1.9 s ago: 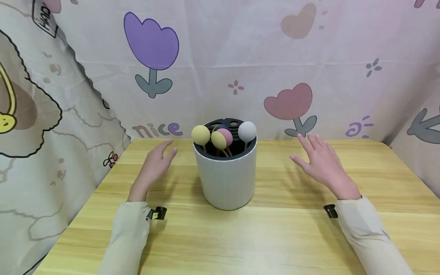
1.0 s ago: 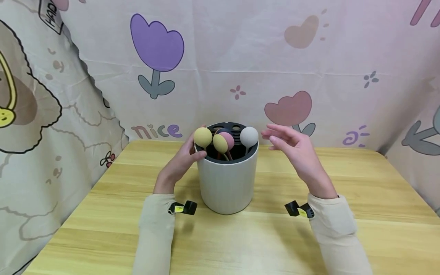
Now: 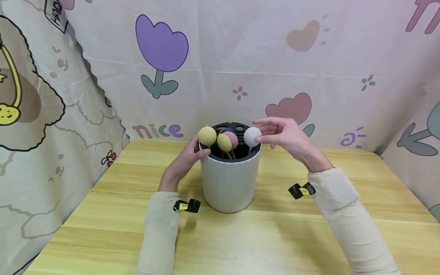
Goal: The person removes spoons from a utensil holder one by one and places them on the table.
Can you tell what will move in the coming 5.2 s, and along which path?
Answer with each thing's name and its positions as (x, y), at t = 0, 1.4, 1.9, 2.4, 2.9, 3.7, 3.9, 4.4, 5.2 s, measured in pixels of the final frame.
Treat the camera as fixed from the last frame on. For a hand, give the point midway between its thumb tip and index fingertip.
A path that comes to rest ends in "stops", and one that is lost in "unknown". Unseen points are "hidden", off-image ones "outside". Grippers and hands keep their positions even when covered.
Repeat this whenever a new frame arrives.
white plastic spoon: (252, 137) (254, 123) (268, 99) (282, 77) (281, 112) (282, 136) (280, 141) (273, 156) (267, 169)
right hand: (251, 132) (255, 120) (271, 94) (286, 74) (283, 104) (279, 135) (278, 141) (269, 156) (263, 170)

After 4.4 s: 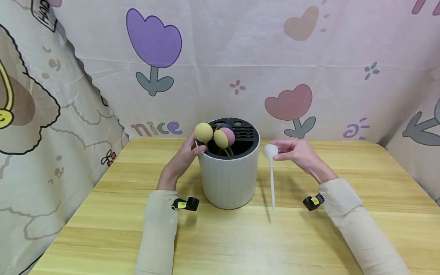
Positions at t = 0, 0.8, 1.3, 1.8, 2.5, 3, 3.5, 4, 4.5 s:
white plastic spoon: (271, 152) (265, 165) (261, 174) stops
right hand: (268, 152) (263, 165) (265, 170) (264, 169) (263, 151) (268, 136) (253, 130) (236, 120) (227, 124)

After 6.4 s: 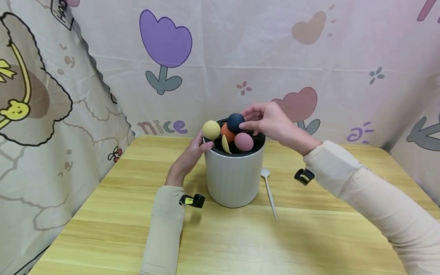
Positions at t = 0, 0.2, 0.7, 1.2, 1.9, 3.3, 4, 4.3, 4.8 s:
dark blue plastic spoon: (235, 123) (236, 121) (237, 110) (241, 99) (255, 77) (267, 134) (273, 156) (276, 155) (279, 160)
right hand: (236, 123) (237, 119) (239, 109) (243, 97) (257, 76) (266, 132) (271, 156) (274, 155) (277, 160)

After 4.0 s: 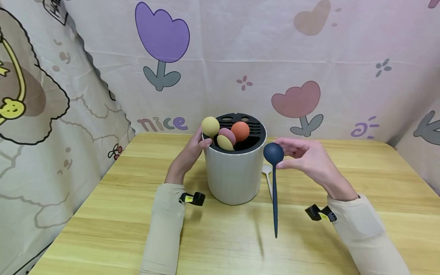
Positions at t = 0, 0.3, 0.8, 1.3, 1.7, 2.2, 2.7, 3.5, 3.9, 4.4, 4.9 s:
dark blue plastic spoon: (274, 154) (278, 152) (279, 157) (284, 160) (283, 164) (284, 165) (286, 167) (286, 170) stops
right hand: (272, 154) (275, 152) (279, 157) (283, 160) (281, 164) (282, 165) (282, 167) (282, 168) (283, 163) (286, 154) (276, 146)

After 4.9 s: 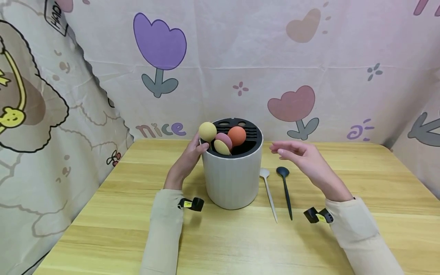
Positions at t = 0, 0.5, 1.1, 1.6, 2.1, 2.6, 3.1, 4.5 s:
yellow plastic spoon: (221, 147) (221, 147) (221, 147) (221, 147) (221, 147) (221, 147) (220, 147) (234, 107)
right hand: (273, 148) (264, 159) (257, 159) (234, 142) (223, 142) (215, 145) (217, 150) (231, 105)

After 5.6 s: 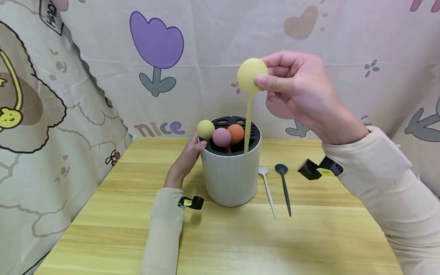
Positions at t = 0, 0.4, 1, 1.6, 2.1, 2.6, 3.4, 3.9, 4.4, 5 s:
yellow plastic spoon: (252, 78) (256, 113) (263, 148) (273, 156) (280, 161) (287, 162) (292, 168) stops
right hand: (251, 75) (255, 108) (261, 145) (269, 157) (278, 161) (285, 162) (290, 168) (290, 166) (291, 166) (281, 134)

